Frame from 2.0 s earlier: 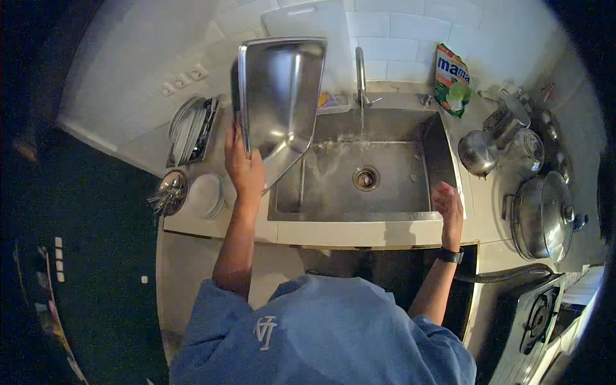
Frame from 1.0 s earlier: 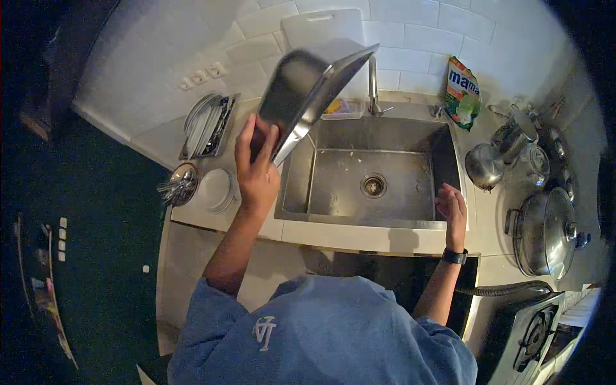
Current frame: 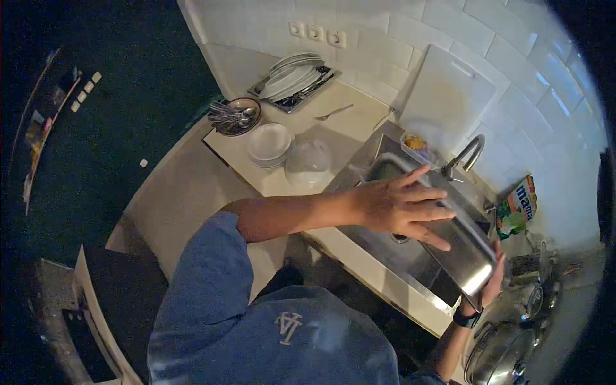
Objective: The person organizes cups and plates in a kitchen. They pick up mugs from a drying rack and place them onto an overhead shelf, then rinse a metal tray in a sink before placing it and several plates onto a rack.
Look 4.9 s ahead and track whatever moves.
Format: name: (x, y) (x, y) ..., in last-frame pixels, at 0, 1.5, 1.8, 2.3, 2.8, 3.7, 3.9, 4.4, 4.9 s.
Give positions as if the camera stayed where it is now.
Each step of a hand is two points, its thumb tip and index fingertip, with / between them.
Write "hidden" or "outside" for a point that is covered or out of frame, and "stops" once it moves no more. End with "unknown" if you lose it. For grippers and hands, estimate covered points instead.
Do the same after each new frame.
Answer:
rectangular steel tray: (443, 223) (435, 203) (416, 184) (388, 162) (375, 145) (397, 87) (381, 92) (350, 101) (349, 116)
metal fork: (334, 113) (316, 100) (239, 115) (234, 121) (235, 120) hidden hidden hidden hidden
left hand: (417, 234)/(443, 246) (319, 107)/(319, 108) (232, 115)/(230, 113) (239, 126)/(237, 123) (238, 126)/(238, 116) (330, 151)/(332, 143) (344, 136)/(345, 130) (316, 116)/(314, 107) (316, 118)/(314, 109)
right hand: (503, 256)/(495, 238) (479, 313)/(498, 304) (465, 284)/(485, 279) (448, 271)/(465, 260) (439, 249)/(459, 243) (437, 176)/(467, 178) (403, 156)/(439, 164) (390, 153)/(396, 154) (375, 163)/(384, 159)

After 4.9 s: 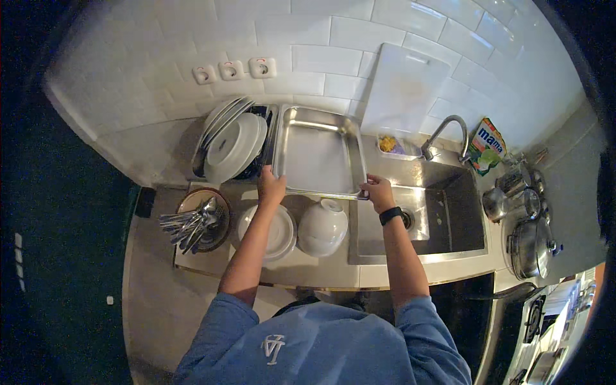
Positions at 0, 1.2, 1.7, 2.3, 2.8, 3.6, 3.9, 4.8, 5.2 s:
large white plate: (234, 147) (234, 147) (234, 147) (234, 147) (227, 149) (235, 147) (284, 141) (334, 136) (329, 134)
left hand: (282, 172)/(272, 163) (242, 217)/(241, 208) (151, 194)/(154, 188) (223, 143)/(214, 114) (226, 138)/(228, 101) (223, 135)/(228, 100) (223, 135)/(230, 101) (219, 137)/(225, 103) (218, 136)/(225, 102)
right hand: (360, 183)/(364, 173) (357, 182)/(364, 175) (341, 194)/(346, 188) (267, 171)/(276, 162) (241, 151)/(251, 156) (272, 158)/(274, 156) (336, 160)/(338, 156) (363, 143)/(364, 139) (356, 145)/(366, 143)

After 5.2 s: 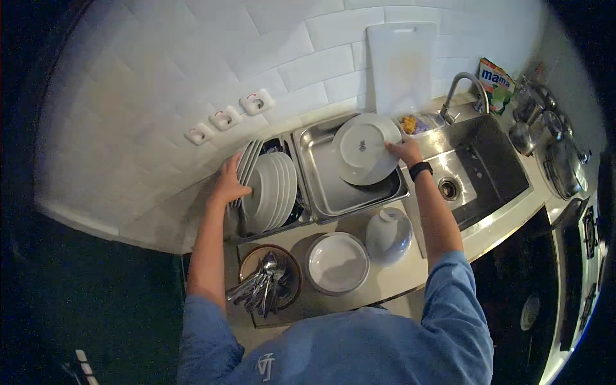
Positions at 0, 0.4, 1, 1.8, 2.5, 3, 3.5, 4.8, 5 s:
large white plate: (367, 148) (361, 153) (350, 181) stops
large white plate: (261, 193) (261, 193) (261, 193) (262, 196) (267, 190) (366, 147) (361, 151) (340, 182) (340, 182)
right hand: (384, 141)/(391, 134) (386, 143)/(397, 136) (292, 178)/(293, 171) (261, 189)/(281, 168) (289, 169)/(310, 151) (387, 137)/(397, 122) (380, 146)/(392, 137) (274, 183)/(292, 168) (275, 176)/(290, 157)

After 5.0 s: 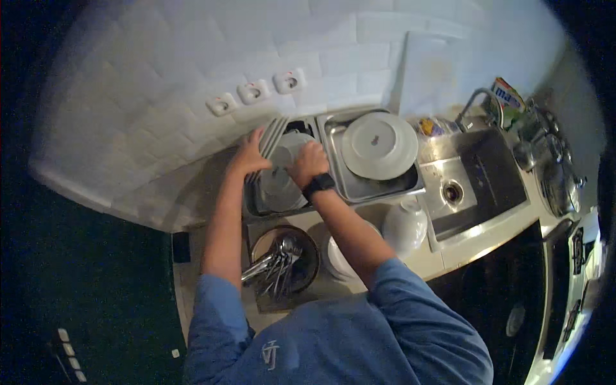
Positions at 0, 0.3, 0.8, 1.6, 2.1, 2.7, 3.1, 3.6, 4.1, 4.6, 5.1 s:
large white plate: (283, 174) (279, 173) (341, 158) (365, 144) (366, 144) (366, 144) (366, 144) (366, 144) (366, 144) (366, 144) hidden
pair of large white plates: hidden hidden (286, 173) (286, 173) (286, 173) (283, 174) (276, 174) (309, 170) (373, 139) (361, 142) (351, 142)
right hand: (292, 158)/(310, 141) (277, 164)/(293, 150) (362, 139)/(377, 129) (378, 134)/(393, 126) (381, 135)/(398, 128) (290, 161)/(314, 150) (280, 163)/(301, 156) (329, 157)/(338, 154) (390, 132)/(399, 123) (375, 135)/(393, 126) (360, 121)/(375, 110)

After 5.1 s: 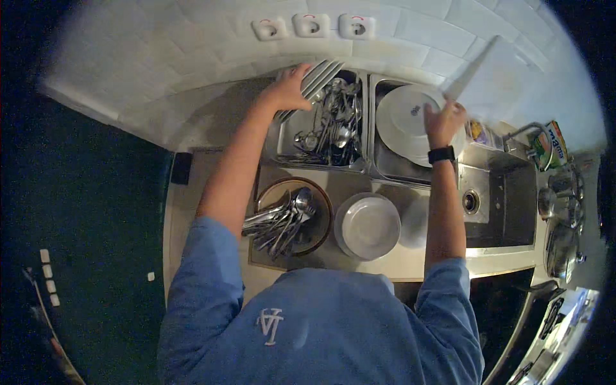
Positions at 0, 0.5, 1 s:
stack of small white plates: (312, 83) (329, 88) (308, 102)
left hand: (306, 104)/(310, 64) (322, 112)/(313, 73) (299, 75)/(302, 80)
right hand: (422, 100)/(441, 96) (323, 87)/(351, 88) (327, 91)/(342, 90)

